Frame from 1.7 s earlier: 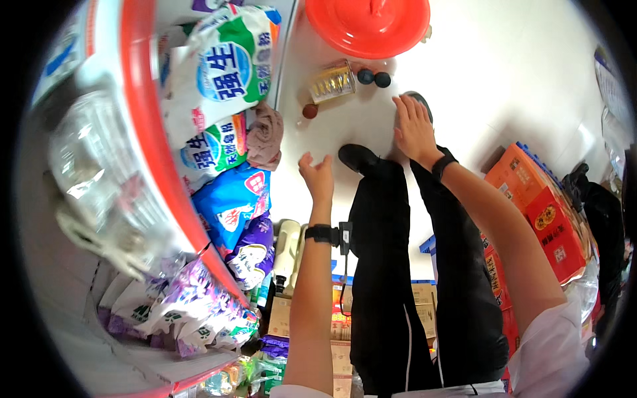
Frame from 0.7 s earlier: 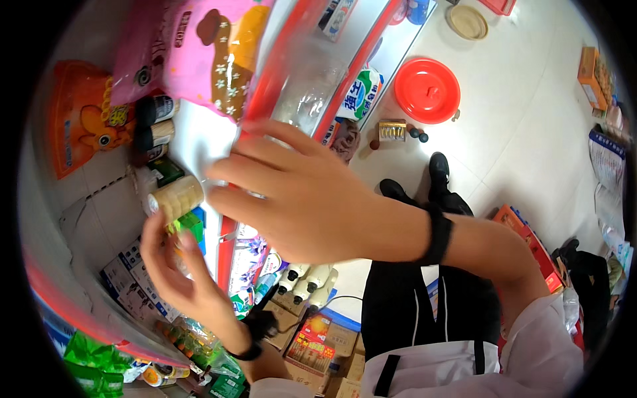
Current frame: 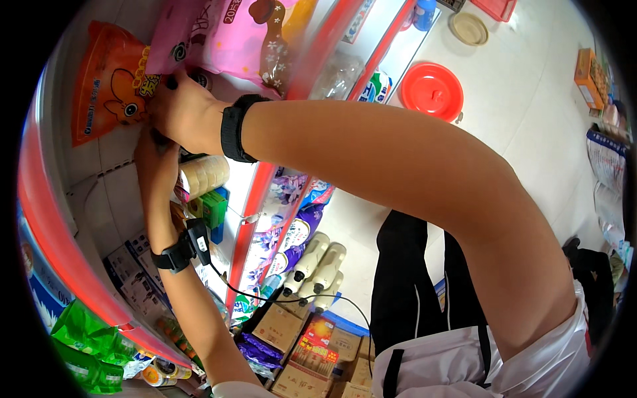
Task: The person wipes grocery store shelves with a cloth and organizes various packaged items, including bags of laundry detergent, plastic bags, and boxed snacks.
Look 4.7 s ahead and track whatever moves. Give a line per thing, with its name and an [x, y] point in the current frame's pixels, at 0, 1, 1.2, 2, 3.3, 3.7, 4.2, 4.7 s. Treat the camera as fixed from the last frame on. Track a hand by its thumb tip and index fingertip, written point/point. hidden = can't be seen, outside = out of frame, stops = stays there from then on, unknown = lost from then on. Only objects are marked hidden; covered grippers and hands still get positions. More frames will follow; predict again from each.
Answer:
brown-capped toothpick bottle: hidden hidden hidden [264, 214] [394, 160] [389, 160] stops
pair of black-capped toothpick bottles: [179, 99] hidden hidden [372, 200] [420, 155] [417, 149] stops
left hand: [174, 130]/[161, 114] [168, 129]/[157, 114] [158, 135]/[146, 118] [280, 234]/[229, 226] [401, 159]/[390, 159] [397, 157]/[385, 158] [391, 157]/[379, 158] [396, 158]/[376, 157]
right hand: [176, 122]/[167, 114] [189, 130]/[180, 119] [184, 141]/[180, 139] [376, 218]/[358, 191] [416, 162]/[416, 149] [416, 156]/[414, 143] stops

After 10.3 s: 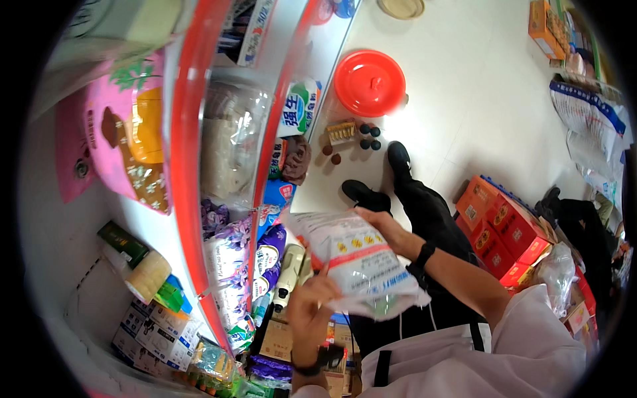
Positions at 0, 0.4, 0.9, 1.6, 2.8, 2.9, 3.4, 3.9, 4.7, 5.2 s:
orange and white product bag: [356, 261] [378, 214] [389, 184] [369, 164] [357, 162] [356, 161] [352, 152] [350, 147] stops
left hand: [339, 302]/[325, 299] [364, 231]/[364, 229] [381, 198]/[380, 198] [358, 170]/[357, 171] [349, 177]/[343, 164] [345, 175]/[341, 163] [334, 162]/[331, 156] [332, 152]/[329, 145] [336, 154]/[328, 146] [352, 188]/[348, 176]
right hand: [357, 210]/[347, 217] [380, 184]/[373, 194] [408, 178]/[398, 175] [392, 172]/[385, 168] [371, 150]/[369, 154] [369, 149]/[366, 151] [365, 138]/[363, 138] [363, 142]/[360, 130] [374, 143]/[372, 132] [383, 159]/[377, 150]

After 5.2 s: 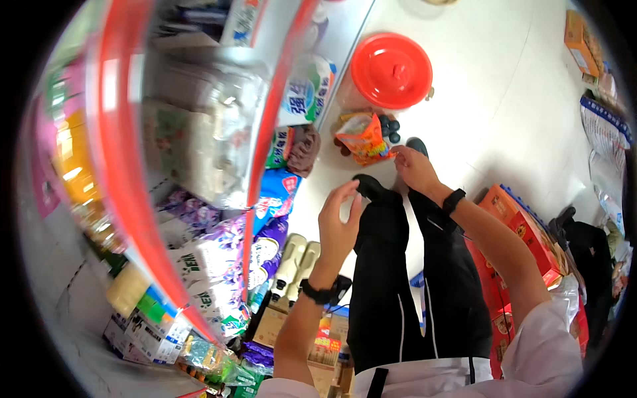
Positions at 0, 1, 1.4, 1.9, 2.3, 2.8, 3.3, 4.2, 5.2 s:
pink product bag: [70, 164] [99, 115] [95, 122] [90, 195] [91, 204] [95, 311] [146, 364] [403, 306] [410, 216]
left hand: [359, 197]/[355, 183] [54, 157]/[77, 139] [59, 185]/[66, 167] [85, 245]/[86, 220] [83, 259]/[85, 226] [76, 306]/[71, 281] [83, 350]/[98, 351] [361, 340]/[368, 321] [390, 238]/[395, 231]
right hand: [399, 162]/[394, 150] [196, 301]/[155, 287] [317, 261]/[298, 246] [354, 255]/[341, 241] [309, 272]/[296, 253] [148, 339]/[70, 274] [174, 335]/[128, 303] [413, 250]/[401, 238] [438, 224]/[443, 202]

